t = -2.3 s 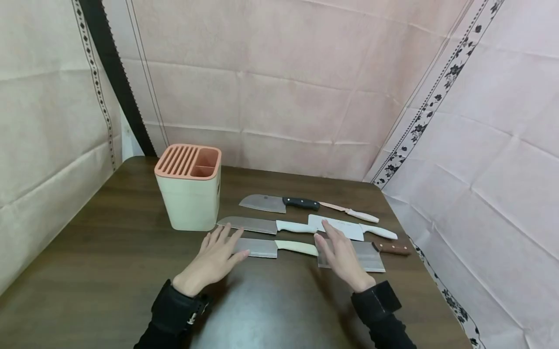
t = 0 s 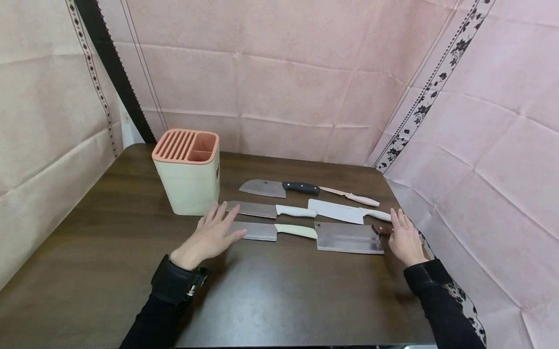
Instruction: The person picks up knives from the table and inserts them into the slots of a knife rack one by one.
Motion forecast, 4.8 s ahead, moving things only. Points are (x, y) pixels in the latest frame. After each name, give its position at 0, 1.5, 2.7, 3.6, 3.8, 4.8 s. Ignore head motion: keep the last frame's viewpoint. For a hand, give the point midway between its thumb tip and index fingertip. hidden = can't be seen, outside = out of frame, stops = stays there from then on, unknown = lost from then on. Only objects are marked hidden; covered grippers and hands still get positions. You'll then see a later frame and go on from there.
steel cleaver with brown wooden handle: (361, 237) (360, 235) (368, 212) (348, 197) (345, 196) (333, 181)
right hand: (392, 221) (397, 231) (409, 191) (378, 162) (375, 161) (359, 142)

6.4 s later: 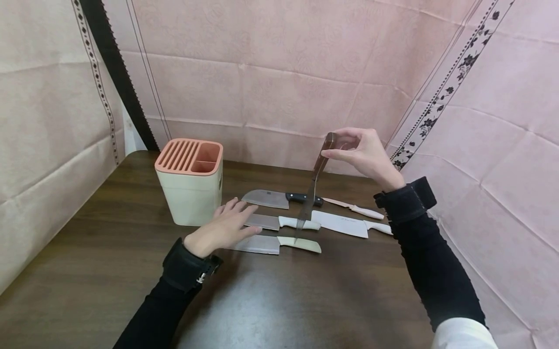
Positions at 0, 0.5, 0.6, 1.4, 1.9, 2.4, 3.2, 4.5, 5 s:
steel cleaver with brown wooden handle: (313, 189) (304, 188) (303, 188) (289, 189) (280, 192) (275, 193) (269, 182) (235, 108) (216, 90)
right hand: (323, 146) (314, 144) (312, 143) (297, 145) (287, 147) (282, 147) (292, 152) (302, 175) (298, 176)

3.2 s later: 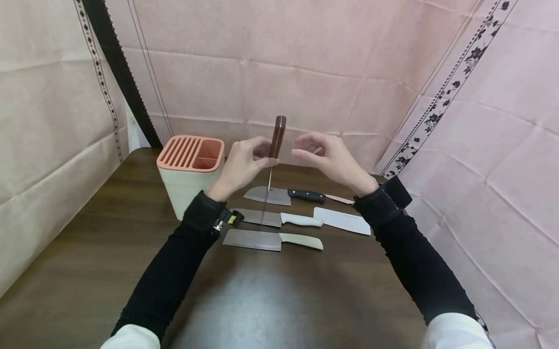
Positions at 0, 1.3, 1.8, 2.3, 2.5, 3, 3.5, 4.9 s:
steel cleaver with brown wooden handle: (270, 179) (236, 105) (217, 86) (189, 76) (184, 75) (187, 90) (192, 113) (197, 128)
left hand: (275, 155) (240, 78) (217, 49) (192, 38) (186, 39) (189, 60) (193, 89) (199, 130)
right hand: (293, 149) (303, 172) (299, 173) (298, 175) (297, 175) (295, 176) (300, 178) (314, 187)

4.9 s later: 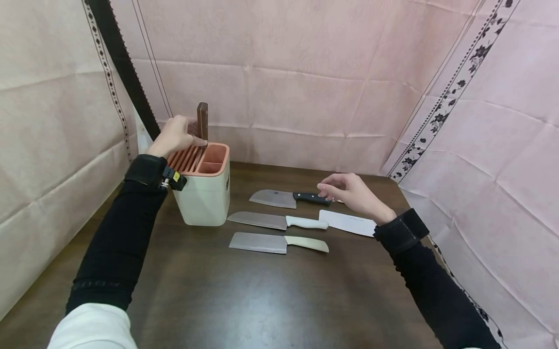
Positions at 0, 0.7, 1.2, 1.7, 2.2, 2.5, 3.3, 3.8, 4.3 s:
all-white cleaver: (361, 226) (361, 226) (361, 226) (361, 226) (367, 222) (366, 222) (367, 212) (358, 200) (343, 189)
left hand: (204, 135) (202, 137) (201, 141) (198, 145) (198, 150) (207, 156) (217, 158) (223, 159) (242, 164)
right hand: (318, 189) (328, 195) (357, 201) (386, 215) (395, 223) (396, 226) (406, 208) (391, 179) (366, 160)

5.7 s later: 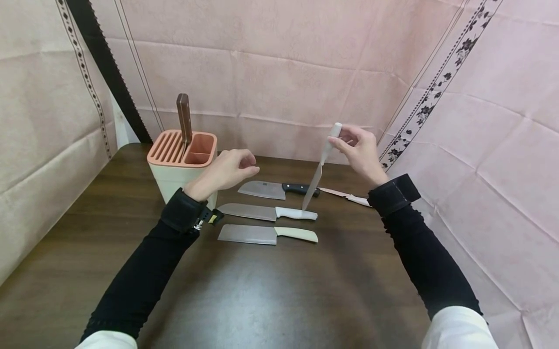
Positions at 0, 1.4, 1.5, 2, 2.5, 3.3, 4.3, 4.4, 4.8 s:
all-white cleaver: (319, 171) (290, 172) (288, 172) (282, 171) (277, 170) (270, 171) (228, 136) (223, 129) (197, 107)
left hand: (254, 167) (262, 165) (263, 165) (269, 162) (277, 153) (274, 153) (231, 107) (225, 101) (200, 78)
right hand: (329, 135) (298, 131) (295, 131) (288, 131) (282, 132) (285, 134) (297, 158) (297, 159) (295, 163)

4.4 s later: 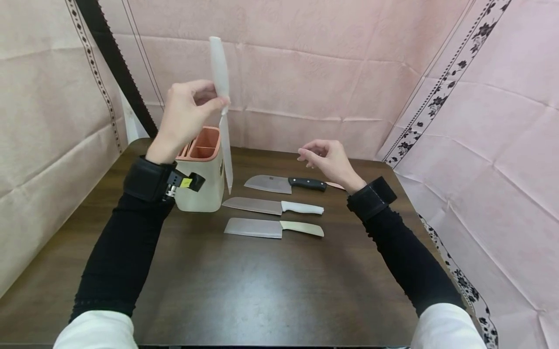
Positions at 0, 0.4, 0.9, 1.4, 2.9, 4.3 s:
all-white cleaver: (224, 123) (197, 102) (168, 83) (159, 73) (180, 86) (179, 97)
left hand: (225, 95) (199, 72) (166, 46) (156, 34) (181, 99) (183, 118)
right hand: (299, 153) (297, 157) (294, 161) (293, 164) (302, 172) (309, 177)

